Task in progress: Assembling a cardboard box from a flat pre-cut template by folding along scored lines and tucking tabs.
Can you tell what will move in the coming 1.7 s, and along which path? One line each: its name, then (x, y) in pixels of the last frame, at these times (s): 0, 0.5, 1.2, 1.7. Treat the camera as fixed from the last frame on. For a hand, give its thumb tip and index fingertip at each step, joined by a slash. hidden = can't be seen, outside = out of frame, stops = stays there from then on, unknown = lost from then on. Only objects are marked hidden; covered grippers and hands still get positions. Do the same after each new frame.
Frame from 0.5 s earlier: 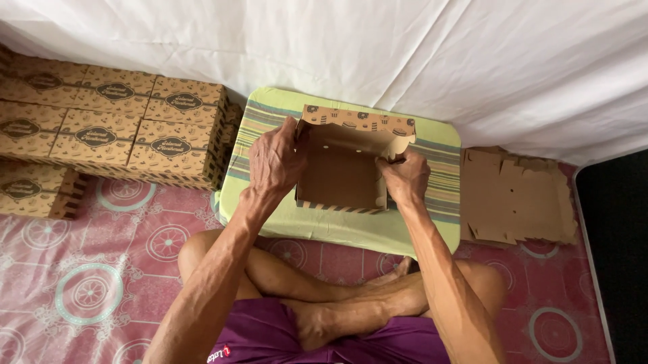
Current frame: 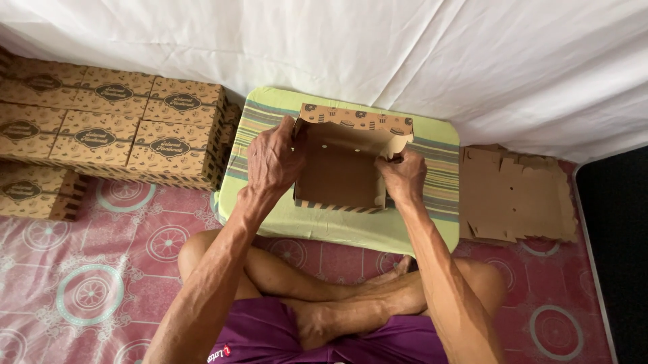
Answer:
right hand: (378, 160)/(378, 165) (376, 156)/(377, 163) (369, 192)/(388, 208) (370, 196)/(389, 208)

